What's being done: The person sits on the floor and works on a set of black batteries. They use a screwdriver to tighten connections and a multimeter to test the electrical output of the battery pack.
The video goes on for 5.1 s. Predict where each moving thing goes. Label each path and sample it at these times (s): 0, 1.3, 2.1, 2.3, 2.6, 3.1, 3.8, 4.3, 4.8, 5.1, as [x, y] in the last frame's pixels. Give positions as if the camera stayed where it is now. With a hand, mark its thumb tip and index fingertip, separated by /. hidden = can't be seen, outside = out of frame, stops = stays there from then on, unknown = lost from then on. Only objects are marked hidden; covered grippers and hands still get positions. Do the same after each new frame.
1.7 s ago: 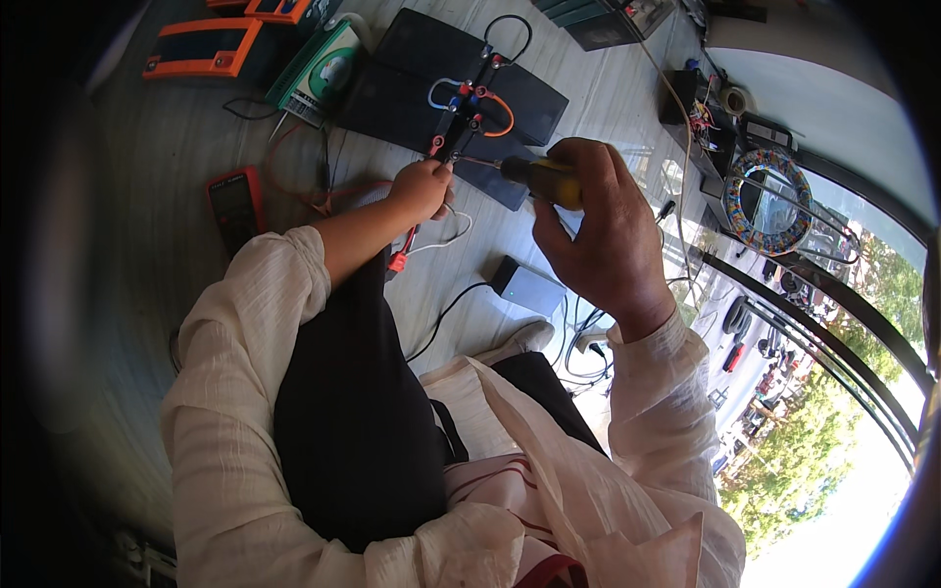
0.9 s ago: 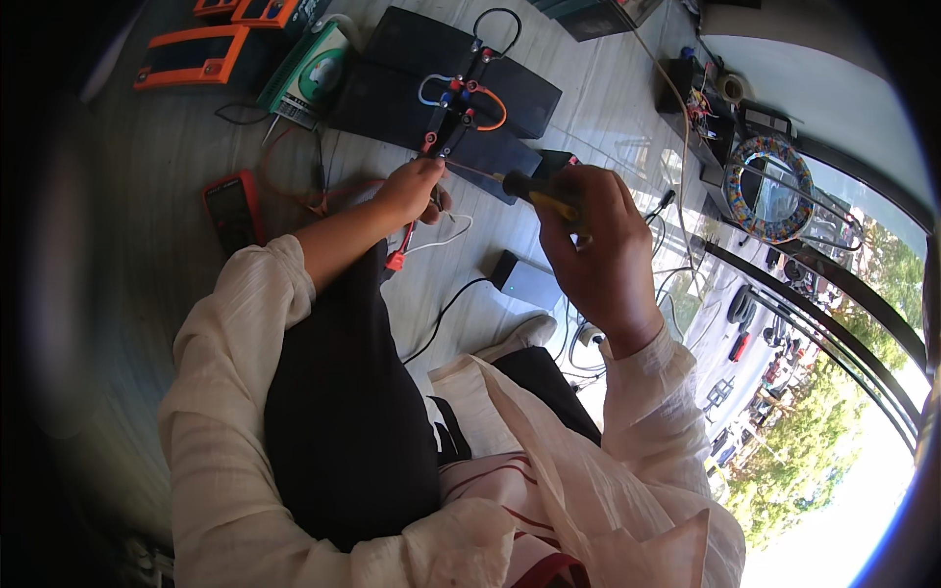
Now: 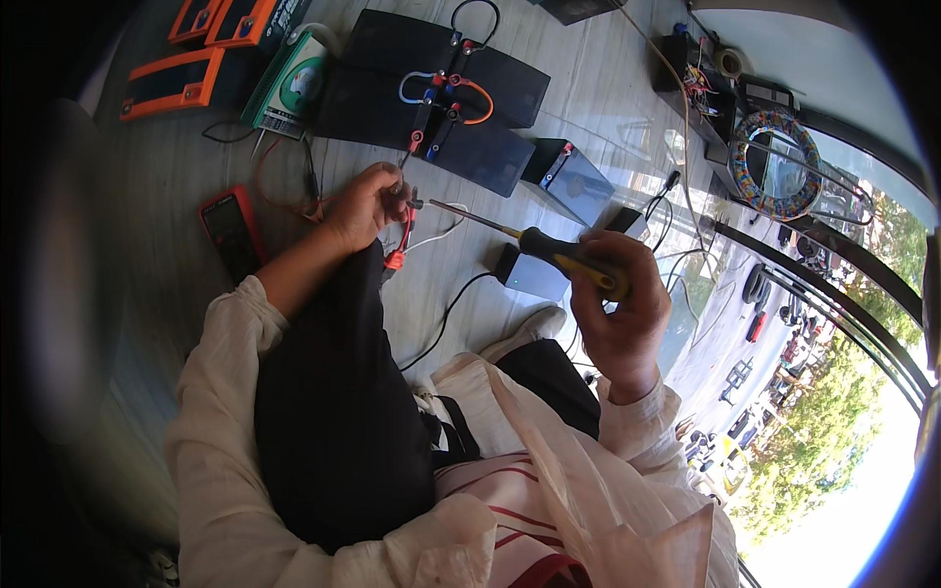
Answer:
yellow and black screwdriver: [532, 241] [516, 125] [498, 111] [485, 107] [489, 104] [507, 106] [505, 112] [502, 110] [511, 111] [513, 114]
left hand: [392, 174]/[396, 178] [431, 159]/[432, 139] [432, 168]/[450, 144] [434, 168]/[451, 144] [438, 167]/[446, 145] [448, 128]/[448, 112] stops
right hand: [572, 271]/[597, 246] [526, 131]/[551, 122] [508, 119]/[518, 106] [490, 118]/[489, 89] [489, 108]/[509, 79] [520, 117]/[530, 83] [519, 113]/[527, 81] [525, 122]/[535, 92] [520, 117]/[542, 93] [521, 113]/[537, 85]

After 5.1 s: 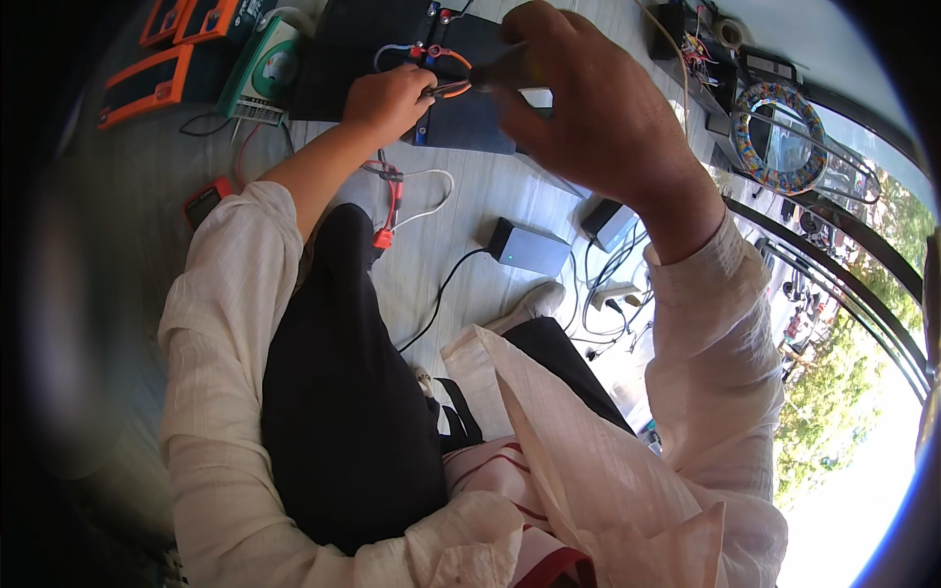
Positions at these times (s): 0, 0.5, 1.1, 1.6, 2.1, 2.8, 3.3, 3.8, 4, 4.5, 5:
yellow and black screwdriver: [487, 75] [521, 71] [619, 118] [653, 184] [674, 199] [680, 236] [649, 219] [616, 184] [618, 179] [613, 181] [610, 180]
black battery: [465, 123] [465, 123] [465, 123] [477, 117] [468, 184] [491, 225] stops
black battery with round smudge: [552, 159] [552, 159] [552, 159] [552, 159] [552, 159] [592, 165] [517, 156] [493, 152] stops
left hand: [431, 96]/[429, 86] [447, 104]/[440, 92] [447, 117]/[445, 91] [424, 149]/[444, 78] [424, 218]/[439, 148] [526, 160]/[572, 123] [466, 151]/[482, 120] [456, 130]/[455, 115] [458, 130]/[454, 117] [448, 127]/[450, 116] [457, 128]/[452, 116]
right hand: [496, 73]/[513, 42] [545, 75]/[568, 41] [700, 128]/[693, 125] [719, 216]/[704, 210] [727, 241]/[716, 231] [731, 278]/[721, 271] [709, 259]/[697, 250] [688, 219]/[672, 213] stops

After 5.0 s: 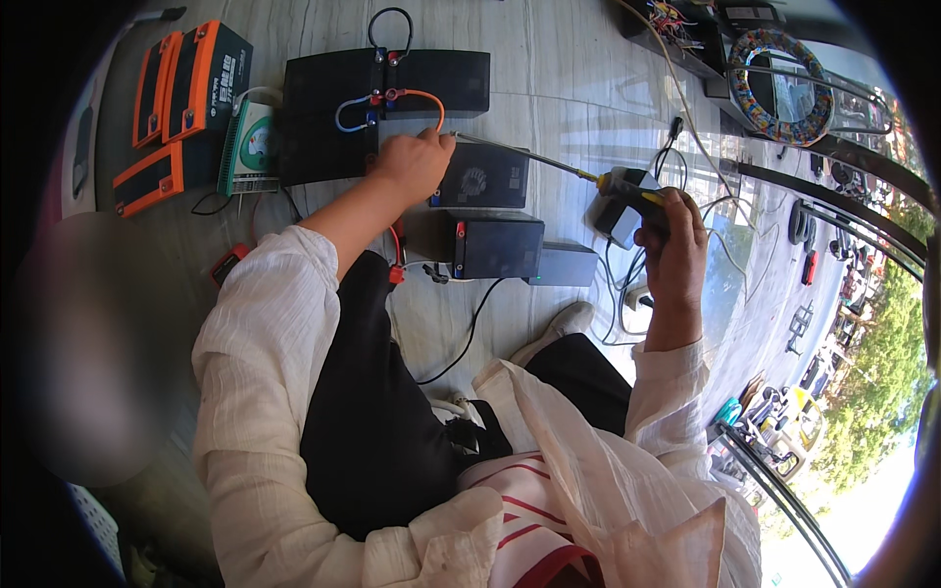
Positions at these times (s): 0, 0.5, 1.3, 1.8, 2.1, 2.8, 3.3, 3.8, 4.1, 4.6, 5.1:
yellow and black screwdriver: [588, 176] [586, 176] [592, 169] [551, 150] [544, 152] [543, 153] [542, 153] [538, 154] [537, 153] [532, 153] [529, 154]
left hand: [438, 159]/[432, 149] [446, 157]/[425, 157] [294, 123]/[295, 128] [163, 191]/[162, 180] [163, 201]/[164, 180] [166, 186]/[167, 180] stops
right hand: [675, 194]/[659, 189] [671, 192]/[656, 189] [682, 187]/[667, 187] [647, 157]/[630, 160] [639, 156]/[622, 158] [634, 157]/[618, 159] [633, 156]/[618, 158] [632, 156]/[616, 156] [632, 155]/[617, 156] [624, 154]/[611, 158] [622, 154]/[607, 158]

